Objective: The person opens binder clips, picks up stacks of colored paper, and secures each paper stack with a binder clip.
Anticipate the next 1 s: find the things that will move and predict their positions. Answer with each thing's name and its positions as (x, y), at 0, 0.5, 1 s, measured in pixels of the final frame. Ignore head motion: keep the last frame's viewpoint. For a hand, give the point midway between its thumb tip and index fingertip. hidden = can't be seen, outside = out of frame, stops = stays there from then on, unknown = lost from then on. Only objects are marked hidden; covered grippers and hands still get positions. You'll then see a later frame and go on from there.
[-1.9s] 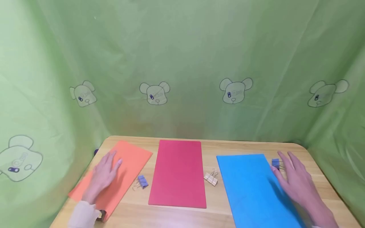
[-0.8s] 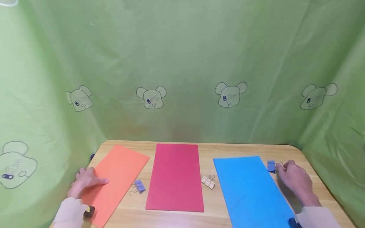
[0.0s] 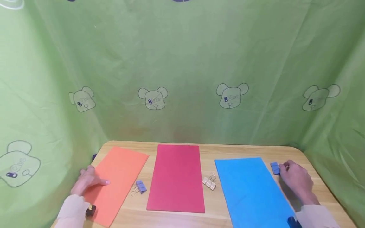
orange paper stack: (114, 184) (113, 180) (113, 172)
blue binder clip: (275, 168) (283, 169) (290, 172)
left hand: (110, 174) (109, 170) (105, 165)
right hand: (290, 164) (299, 164) (304, 167)

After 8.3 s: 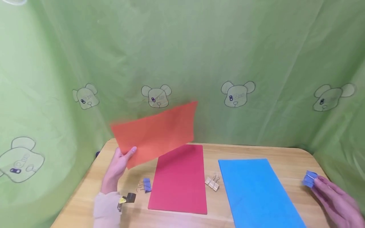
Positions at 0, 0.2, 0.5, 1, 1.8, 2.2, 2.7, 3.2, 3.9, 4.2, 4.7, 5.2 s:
orange paper stack: (157, 134) (161, 134) (172, 140) (175, 144) (178, 148) (179, 149) (185, 154) (189, 156) (192, 159) (193, 159) (194, 160) (195, 161)
blue binder clip: hidden (306, 168) (291, 158) (285, 160) (269, 159) (261, 157) (253, 159) (247, 160) (241, 160) (240, 160) (238, 161) (236, 162)
left hand: (147, 146) (150, 146) (157, 148) (159, 150) (162, 154) (164, 154) (168, 156) (172, 157) (175, 159) (176, 159) stops

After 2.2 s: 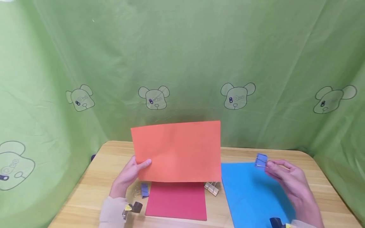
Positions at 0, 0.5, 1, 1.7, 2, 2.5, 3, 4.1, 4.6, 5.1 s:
orange paper stack: (178, 153) (184, 157) (188, 160) (191, 162) (192, 163) (193, 164) (194, 165) stops
blue binder clip: (262, 161) (253, 162) (247, 163) (242, 164) (240, 163) (238, 165) stops
left hand: (162, 158) (166, 159) (170, 161) (173, 163) (174, 163) (175, 164) (176, 165) stops
right hand: (277, 163) (269, 164) (262, 165) (257, 165) (254, 165) (252, 165) stops

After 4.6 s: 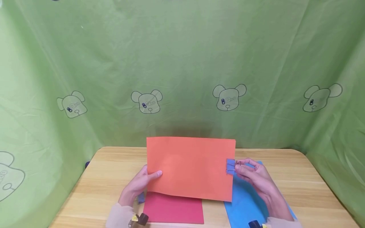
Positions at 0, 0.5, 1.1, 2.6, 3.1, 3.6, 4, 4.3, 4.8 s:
orange paper stack: (190, 168) (191, 168) (194, 167) (164, 161) (133, 158) (122, 164) (112, 169) (109, 171) (100, 177)
blue binder clip: (231, 167) (232, 166) (234, 164) (195, 134) (160, 126) (149, 133) (140, 138) (135, 140) (124, 147)
left hand: (172, 168) (173, 168) (174, 171) (150, 162) (121, 163) (111, 170) (103, 174) (100, 177) (93, 184)
right hand: (245, 164) (245, 164) (247, 161) (247, 164) (231, 171) (219, 180) (217, 184) (218, 187) (215, 188)

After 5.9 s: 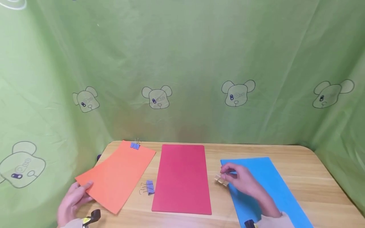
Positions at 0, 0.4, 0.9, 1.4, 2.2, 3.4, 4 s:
orange paper stack: (117, 177) (123, 177) stops
beige binder clip: (222, 181) (226, 179) (229, 176) (231, 173) (240, 169) (274, 169) (278, 171)
blue paper stack: (264, 187) (264, 187) (264, 187) (264, 187) (264, 187) (269, 190) (276, 195)
left hand: (104, 180) (106, 191) (101, 189) (127, 166) (183, 158) (237, 163) (238, 171)
right hand: (229, 173) (233, 172) (238, 172) (242, 168) (250, 168) (284, 168) (288, 169)

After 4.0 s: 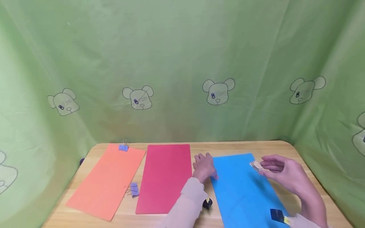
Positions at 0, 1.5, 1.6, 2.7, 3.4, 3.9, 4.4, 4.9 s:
beige binder clip: (257, 167) (262, 162) (261, 162) (262, 162) (266, 153) (261, 157) (258, 158) (261, 158)
blue paper stack: (248, 191) (247, 186) (247, 186) (236, 185) (229, 183) (229, 181) (228, 178) (220, 170)
left hand: (222, 168) (218, 165) (219, 166) (218, 157) (212, 159) (211, 159) (209, 160) (202, 158)
right hand: (267, 164) (273, 160) (273, 159) (272, 160) (276, 151) (274, 154) (269, 156) (270, 158)

